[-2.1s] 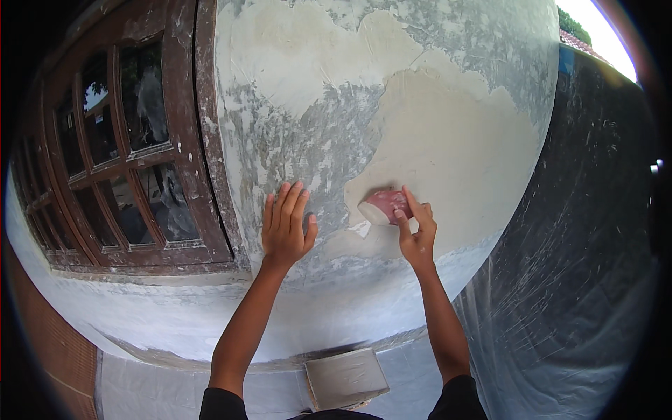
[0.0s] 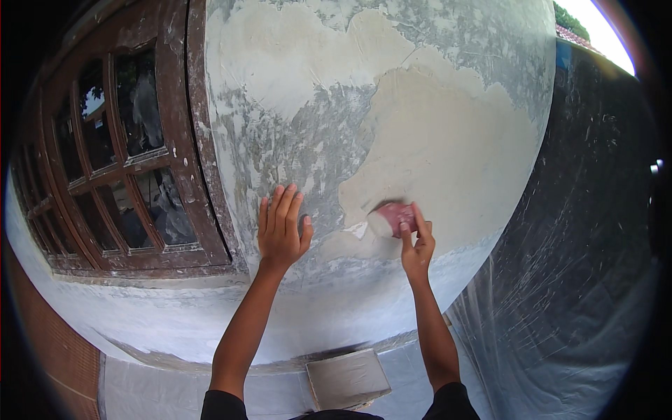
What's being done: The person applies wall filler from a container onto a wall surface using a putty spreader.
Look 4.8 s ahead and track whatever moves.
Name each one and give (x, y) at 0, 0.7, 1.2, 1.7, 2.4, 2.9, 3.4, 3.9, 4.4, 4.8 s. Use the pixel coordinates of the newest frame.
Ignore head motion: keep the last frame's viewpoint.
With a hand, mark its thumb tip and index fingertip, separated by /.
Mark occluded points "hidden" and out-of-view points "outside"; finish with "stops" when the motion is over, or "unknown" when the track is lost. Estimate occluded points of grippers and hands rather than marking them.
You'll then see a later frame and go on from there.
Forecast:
red plastic putty spreader: (393, 219) (407, 200) (387, 205) (416, 200) (422, 208) (399, 216) (411, 217) (426, 207) (421, 209) (425, 214)
right hand: (405, 223)/(414, 204) (407, 208)/(422, 189) (402, 209)/(415, 191) (420, 207)/(433, 193) (425, 214)/(438, 201) (414, 220)/(426, 206) (416, 223)/(428, 210) (428, 214)/(442, 203) stops

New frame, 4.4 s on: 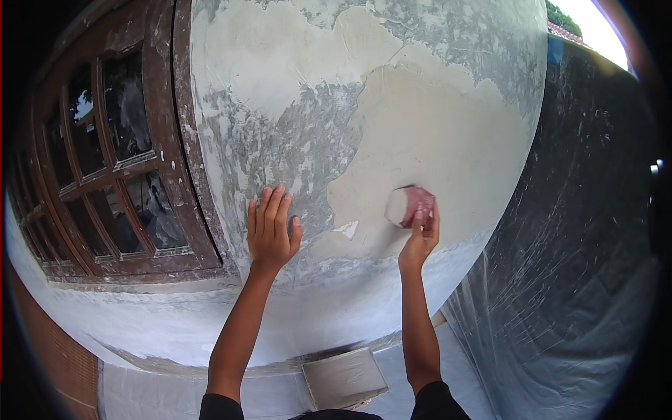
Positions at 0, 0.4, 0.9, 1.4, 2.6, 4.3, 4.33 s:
red plastic putty spreader: (411, 207) (414, 211) (422, 200) (413, 186) (417, 208) (398, 227) (389, 228)
right hand: (421, 211)/(433, 200) (418, 216)/(431, 205) (425, 207)/(437, 195) (420, 190)/(432, 176) (416, 213)/(428, 202) (404, 232)/(416, 220) (397, 233)/(410, 220)

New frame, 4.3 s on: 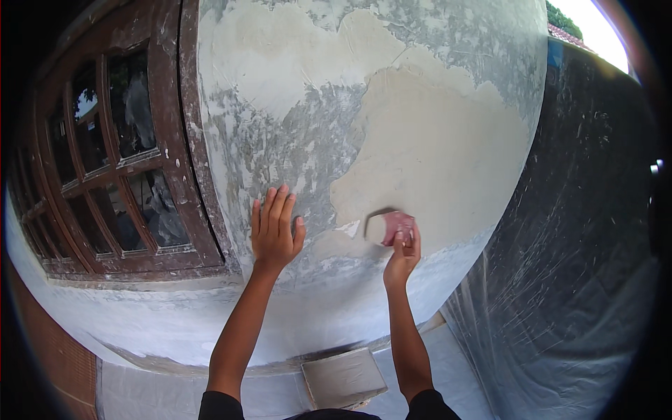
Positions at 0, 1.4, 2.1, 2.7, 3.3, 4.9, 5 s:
red plastic putty spreader: (391, 228) (425, 209) (400, 218) (423, 207) (415, 215) (388, 230) (395, 219)
left hand: (295, 218)/(291, 195) (294, 224)/(289, 203) (289, 232)/(286, 211) stops
right hand: (399, 233)/(411, 220) (432, 217)/(440, 209) (411, 220)/(417, 210) (428, 214)/(435, 204) (418, 223)/(423, 212) (400, 229)/(403, 219) (409, 221)/(412, 212)

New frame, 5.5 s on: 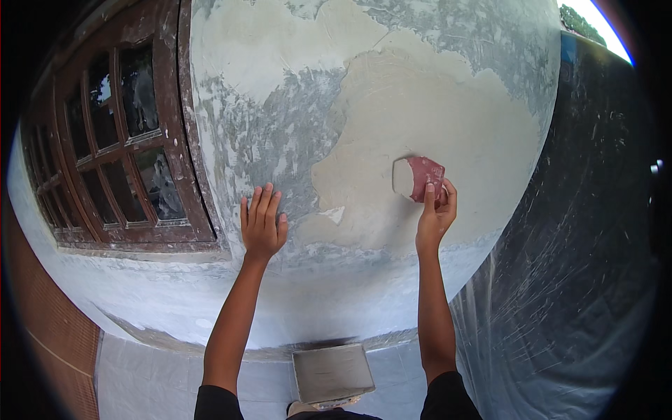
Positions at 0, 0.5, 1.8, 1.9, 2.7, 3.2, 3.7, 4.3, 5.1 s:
red plastic putty spreader: (418, 178) (399, 163) (414, 161) (399, 171) (410, 177) (424, 181) (408, 192) (395, 183) (401, 190)
right hand: (421, 187)/(428, 179) (416, 167)/(423, 157) (419, 172)/(427, 164) (416, 174)/(424, 165) (422, 182)/(429, 172) (427, 190)/(435, 180) (423, 197)/(431, 188) (416, 184)/(424, 175) (417, 195)/(423, 186)

